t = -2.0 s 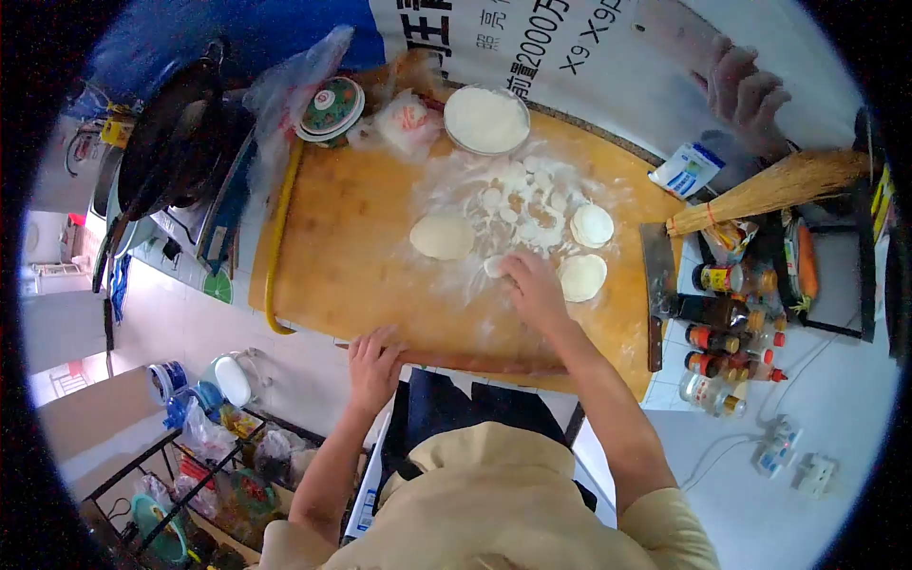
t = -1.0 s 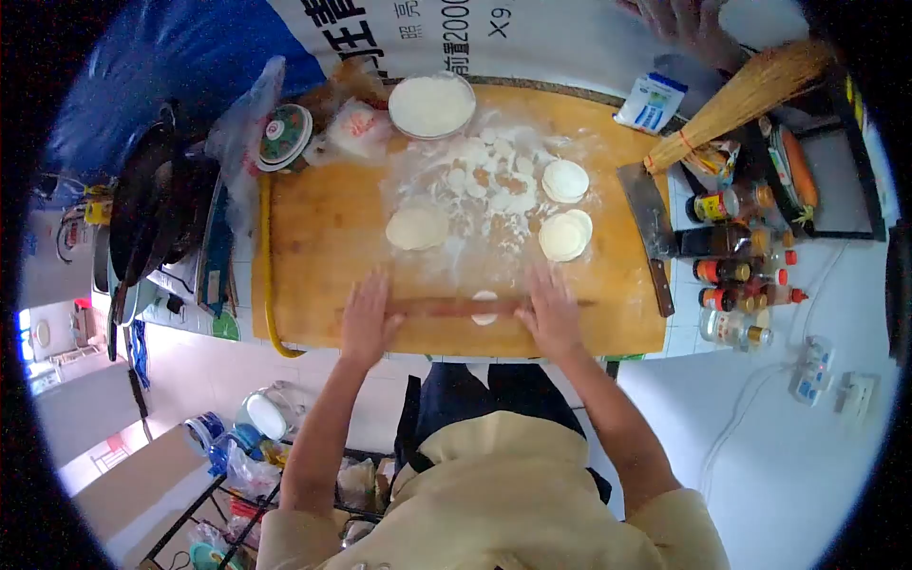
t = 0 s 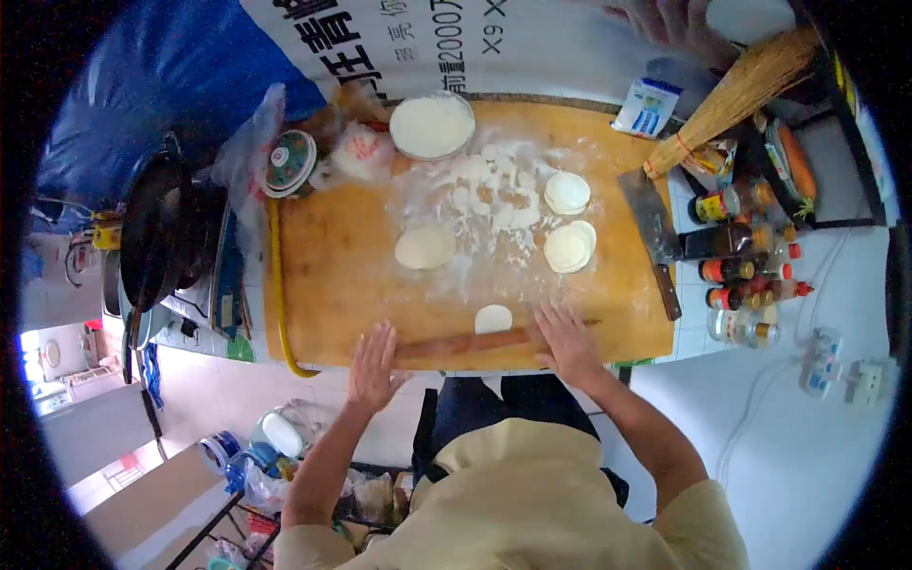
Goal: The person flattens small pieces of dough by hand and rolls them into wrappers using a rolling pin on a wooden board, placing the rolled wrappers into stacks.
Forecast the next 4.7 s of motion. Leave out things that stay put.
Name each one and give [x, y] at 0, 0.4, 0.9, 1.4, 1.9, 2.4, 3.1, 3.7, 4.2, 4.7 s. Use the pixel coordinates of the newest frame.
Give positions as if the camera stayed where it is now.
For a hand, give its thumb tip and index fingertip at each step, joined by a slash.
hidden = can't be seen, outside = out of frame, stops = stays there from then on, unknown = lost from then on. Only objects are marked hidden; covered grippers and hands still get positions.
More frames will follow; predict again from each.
wooden rolling pin: [472, 342] [470, 340] [467, 307] [465, 324] [464, 340] [459, 315] [458, 329] [462, 348] [464, 356] [470, 353]
small white dough piece: [493, 322] [493, 321] [491, 320] [491, 319] [488, 319] [489, 317] [488, 315] [485, 314] [528, 225] [567, 187]
left hand: [403, 359]/[385, 316] [403, 368]/[386, 326] [395, 319]/[373, 277] [394, 342]/[373, 297] [394, 363]/[375, 317] [391, 335]/[366, 291] [388, 352]/[372, 310] [388, 356]/[388, 345] [389, 370]/[388, 363] [395, 367]/[396, 359]
right hand: [539, 355]/[538, 313] [534, 348]/[537, 305] [527, 310]/[529, 264] [534, 335]/[533, 292] [531, 353]/[523, 307] [520, 311]/[516, 271] [520, 336]/[516, 292] [490, 306]/[481, 281] [537, 223]/[540, 213] [511, 222]/[511, 203]

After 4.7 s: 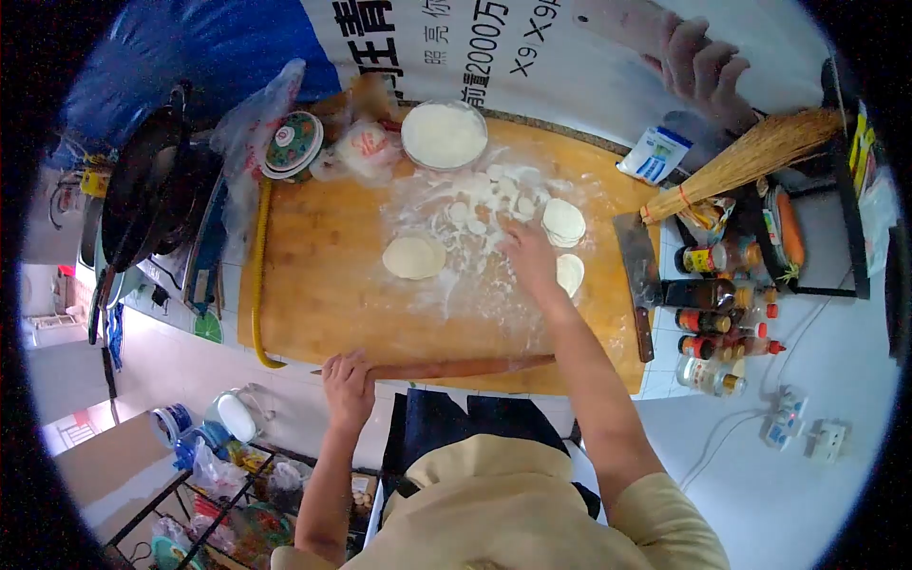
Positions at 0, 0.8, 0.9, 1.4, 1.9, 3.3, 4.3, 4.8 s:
wooden rolling pin: [445, 369] [444, 367] [447, 354] [457, 324] [451, 340] [444, 328] [435, 353] [441, 365]
small white dough piece: [510, 229] [470, 339] [470, 339] [472, 334] [472, 336] [466, 338] [461, 337] [461, 330]
left hand: [368, 372]/[370, 366] [371, 362]/[374, 352] [368, 350]/[369, 339] [397, 317]/[378, 266] [388, 348]/[372, 296] [372, 325]/[356, 276] [358, 349]/[357, 332] [365, 370]/[362, 363]
right hand: [504, 245]/[508, 226] [491, 346]/[487, 325] [513, 344]/[514, 321] [509, 336]/[528, 297] [513, 363]/[527, 323] [508, 346]/[516, 303] [493, 371]/[500, 336] [469, 323]/[472, 315]

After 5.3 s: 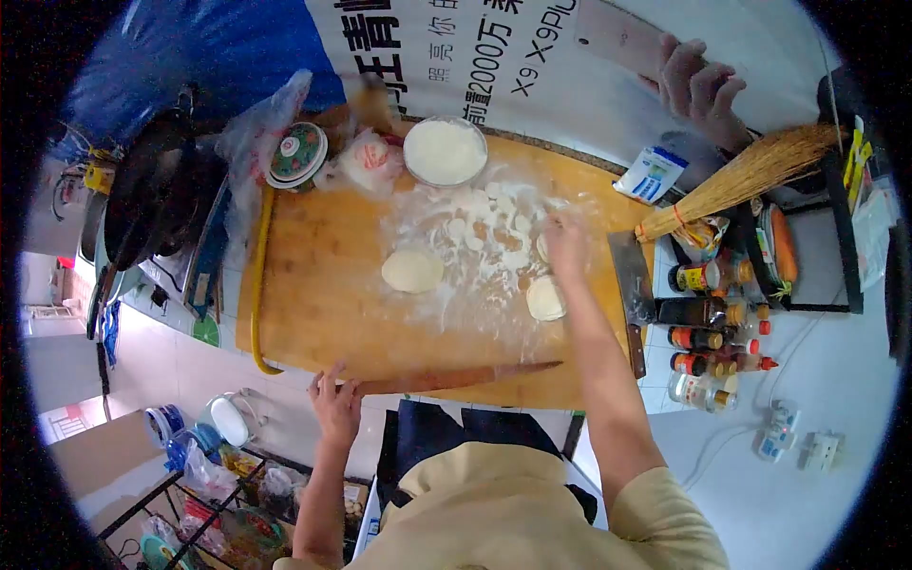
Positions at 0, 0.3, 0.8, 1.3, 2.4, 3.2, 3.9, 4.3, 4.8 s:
wooden rolling pin: [435, 380] [443, 384] [445, 385] [452, 351] [449, 348] [441, 366] [439, 354] [434, 363] [433, 353]
small white dough piece: hidden [503, 235] [463, 330] [462, 354] [461, 355] [461, 356] [458, 351] stops
left hand: [358, 391]/[355, 381] [364, 389]/[361, 382] [373, 383]/[370, 373] [376, 350]/[371, 320] [379, 347]/[363, 300] [367, 369]/[354, 323] [369, 348]/[358, 302] [363, 357]/[353, 310] [354, 353]/[344, 310]
right hand: [551, 231]/[557, 222] [506, 251]/[514, 241] [470, 338]/[470, 319] [512, 350]/[517, 323] [504, 364]/[513, 322] [508, 378]/[508, 345] [502, 377]/[513, 334] [500, 398]/[501, 354] [491, 373]/[494, 333]

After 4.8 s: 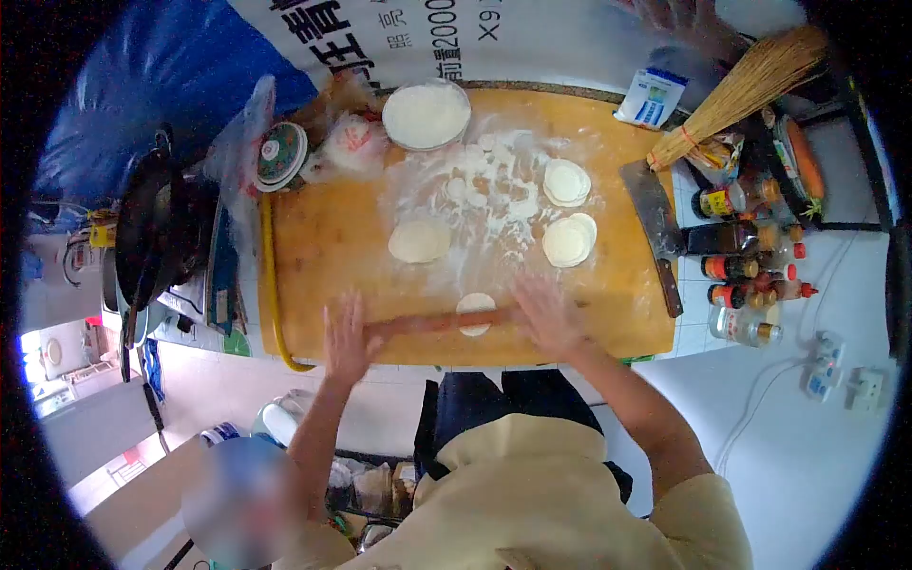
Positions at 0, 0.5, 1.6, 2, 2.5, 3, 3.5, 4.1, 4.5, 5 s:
wooden rolling pin: [455, 321] [448, 295] [468, 354] [477, 348] [477, 354] [470, 331] [477, 304] [474, 321] [475, 306] [471, 307]
small white dough piece: [476, 313] [473, 310] [564, 183] stops
small white dough piece: hidden hidden hidden [505, 154] [502, 228] [494, 317] stops
left hand: [377, 334]/[358, 294] [372, 297]/[351, 258] [395, 370]/[391, 365] [401, 371]/[396, 363] [405, 368]/[400, 359] [390, 339]/[381, 330] [411, 309]/[387, 265] [413, 334]/[392, 288] [408, 313]/[386, 268] [407, 318]/[382, 272]
right hand: [517, 332]/[513, 290] [512, 297]/[512, 250] [567, 187]/[568, 179] [505, 155]/[508, 147] [509, 236]/[502, 221] [538, 316]/[536, 293] [539, 285]/[547, 251] [536, 325]/[539, 285] [534, 313]/[537, 272] [535, 318]/[538, 272]

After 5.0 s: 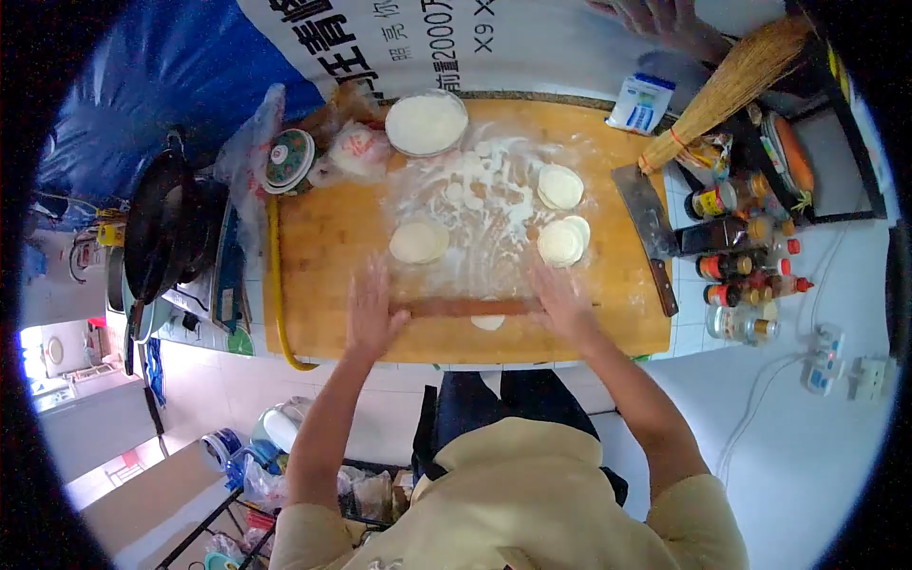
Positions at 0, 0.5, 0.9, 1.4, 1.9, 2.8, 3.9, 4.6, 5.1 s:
wooden rolling pin: [469, 306] [467, 332] [464, 331] [456, 302] [458, 342] [471, 353] [476, 363] [474, 310] [470, 320]
small white dough piece: [487, 315] [485, 316] [483, 316] [482, 318] [478, 316] [560, 187] stops
small white dough piece: hidden hidden hidden hidden hidden [485, 149] [499, 274] [486, 314] [488, 313]
left hand: [407, 317]/[384, 271] [403, 355]/[387, 309] [399, 361]/[384, 315] [392, 303]/[368, 259] [388, 352]/[384, 344] [403, 372]/[398, 360] [414, 366]/[413, 358] [408, 318]/[396, 292] [412, 330]/[389, 281]
right hand: [531, 317]/[534, 271] [532, 349]/[526, 306] [528, 343]/[523, 299] [519, 302]/[517, 256] [484, 314]/[486, 293] [497, 165]/[494, 151] [507, 289]/[507, 274] [540, 298]/[542, 269] [531, 330]/[539, 290]

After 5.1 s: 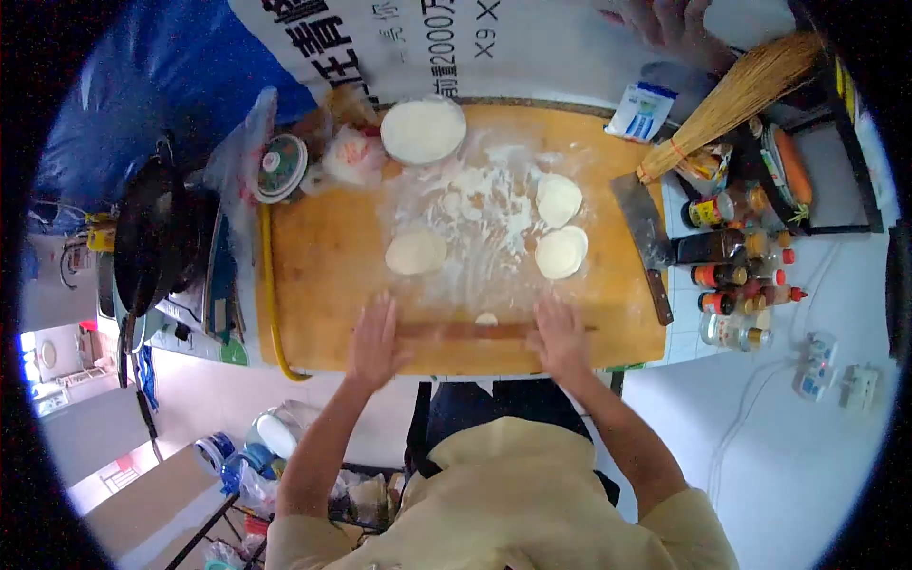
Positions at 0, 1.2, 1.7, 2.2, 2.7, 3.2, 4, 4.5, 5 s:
wooden rolling pin: [467, 332] [464, 335] [460, 323] [458, 346] [453, 317] [455, 354] [464, 368] [460, 368] [461, 358]
small white dough piece: [486, 325] [479, 332] [478, 328] [478, 330] [476, 329] [475, 327] [546, 202] stops
small white dough piece: hidden hidden hidden hidden hidden hidden hidden [475, 265] [484, 330]
left hand: [409, 342]/[386, 293] [399, 364]/[385, 324] [393, 334]/[373, 287] [389, 365]/[372, 320] [382, 322]/[360, 281] [389, 362]/[387, 355] [397, 386]/[394, 375] [400, 381]/[395, 374] [396, 367]/[395, 356]
right hand: [529, 341]/[537, 302] [523, 352]/[524, 310] [524, 333]/[533, 293] [528, 359]/[528, 317] [517, 333]/[521, 289] [487, 322]/[490, 297] [551, 192]/[554, 184] [484, 276]/[479, 263] [492, 330]/[485, 319]

